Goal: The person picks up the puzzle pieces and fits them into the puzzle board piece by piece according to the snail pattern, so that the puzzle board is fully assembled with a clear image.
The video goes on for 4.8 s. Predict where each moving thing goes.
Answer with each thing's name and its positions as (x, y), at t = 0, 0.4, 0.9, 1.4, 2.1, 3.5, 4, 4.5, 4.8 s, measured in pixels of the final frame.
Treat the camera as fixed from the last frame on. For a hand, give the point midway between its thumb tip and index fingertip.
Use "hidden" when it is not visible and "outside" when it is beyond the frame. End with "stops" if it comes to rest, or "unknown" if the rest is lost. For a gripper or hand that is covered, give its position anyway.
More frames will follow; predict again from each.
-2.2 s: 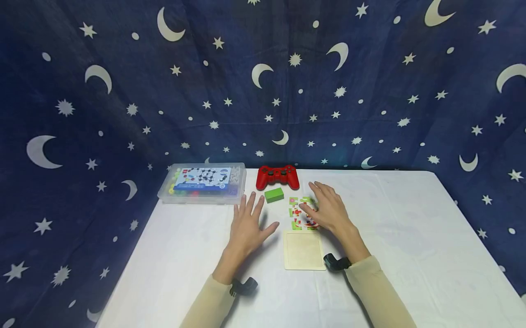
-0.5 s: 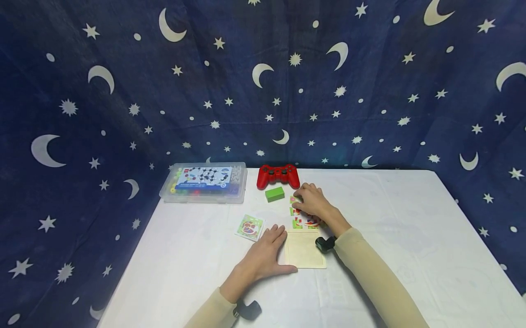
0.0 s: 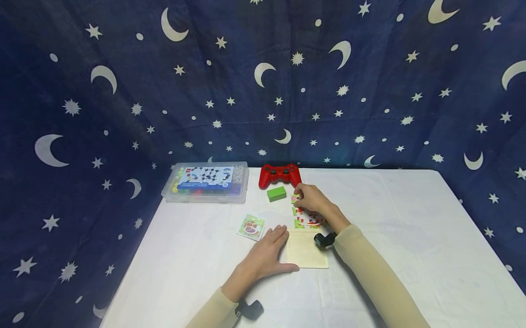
green corner puzzle piece with pink spot: (295, 198) (294, 197) (295, 200) (297, 216) (295, 232) (295, 236) stops
right hand: (296, 200) (296, 197) (297, 198) (300, 209) (299, 230) (299, 239) (299, 236) (300, 219) (302, 211)

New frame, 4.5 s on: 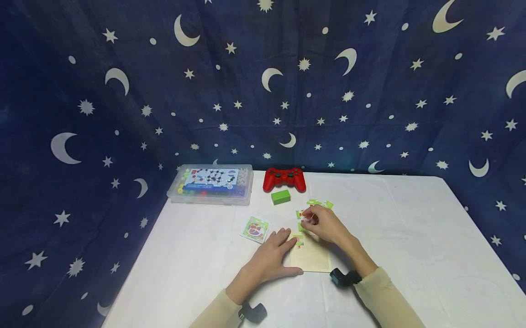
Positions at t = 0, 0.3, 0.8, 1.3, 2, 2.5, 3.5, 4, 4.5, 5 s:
green edge puzzle piece with white patches: (314, 202) (314, 202) (314, 202) (314, 202) (314, 202) (313, 201) (312, 205) (311, 210) (309, 220) (306, 232)
right hand: (305, 222) (306, 214) (311, 205) (315, 202) (317, 203) (316, 200) (318, 204) (317, 209) (315, 219) (313, 233)

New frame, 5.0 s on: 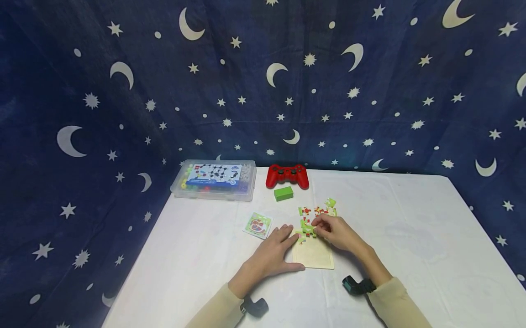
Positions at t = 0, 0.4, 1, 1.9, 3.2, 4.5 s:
right hand: (316, 231) (316, 234) (312, 239) (312, 241) (318, 220) (332, 201)

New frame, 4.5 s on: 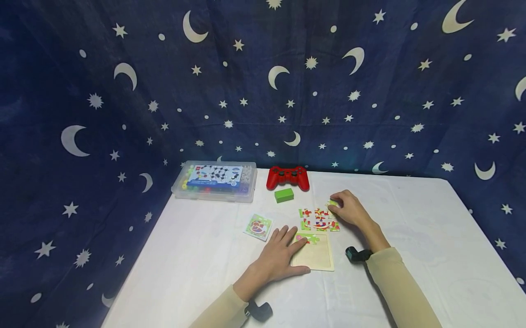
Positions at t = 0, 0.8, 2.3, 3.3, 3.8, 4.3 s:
light green corner puzzle piece: (333, 203) (333, 202) (331, 203) (325, 226) (322, 236) (322, 238)
right hand: (333, 203) (332, 203) (334, 201) (327, 222) (325, 234) (325, 238)

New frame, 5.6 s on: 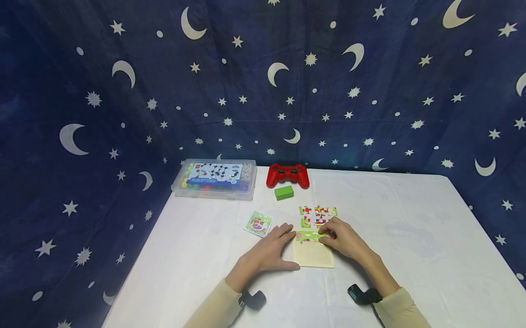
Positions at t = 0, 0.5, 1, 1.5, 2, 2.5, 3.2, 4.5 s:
green and red edge puzzle piece: (306, 210) (306, 210) (306, 210) (306, 210) (305, 211) (305, 210) (307, 209) (304, 227)
right hand: (322, 239) (318, 227) (313, 213) (309, 205) (308, 210) (308, 210) (310, 210) (310, 228)

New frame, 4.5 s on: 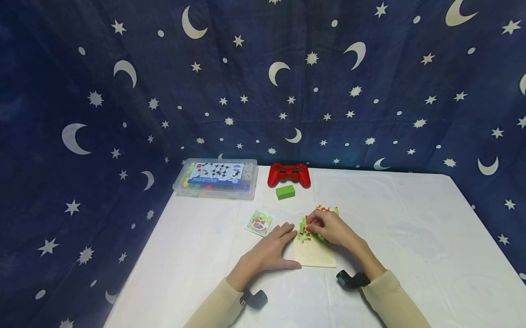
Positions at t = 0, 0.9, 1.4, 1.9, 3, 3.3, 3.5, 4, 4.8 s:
green and red edge puzzle piece: (305, 226) (304, 243) stops
right hand: (311, 227) (309, 243) (306, 246) (305, 250) (306, 246) (309, 239) (311, 231) (318, 216) (322, 210)

